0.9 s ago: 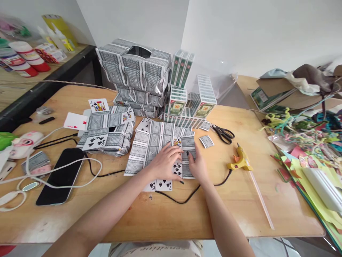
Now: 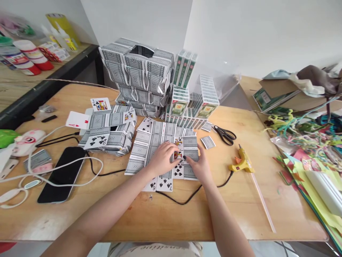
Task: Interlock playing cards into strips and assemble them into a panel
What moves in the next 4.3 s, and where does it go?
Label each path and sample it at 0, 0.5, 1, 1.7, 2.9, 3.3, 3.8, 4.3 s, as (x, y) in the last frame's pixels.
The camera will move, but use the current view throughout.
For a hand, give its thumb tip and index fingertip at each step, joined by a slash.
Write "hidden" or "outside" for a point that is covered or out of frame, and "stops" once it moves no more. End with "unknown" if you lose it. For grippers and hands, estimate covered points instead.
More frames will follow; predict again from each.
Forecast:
left hand: (181, 160)/(181, 154) (181, 163)/(183, 157) (180, 163)/(183, 160) (172, 151)/(172, 138) (172, 151)/(174, 138) (172, 151)/(175, 139) (170, 150)/(170, 138) (166, 147)/(168, 139)
right hand: (187, 157)/(194, 144) (188, 156)/(194, 144) (187, 156)/(193, 144) (193, 153)/(196, 145) (189, 154)/(194, 145) (186, 154)/(191, 145) (184, 143)/(186, 147) (184, 141)/(184, 141)

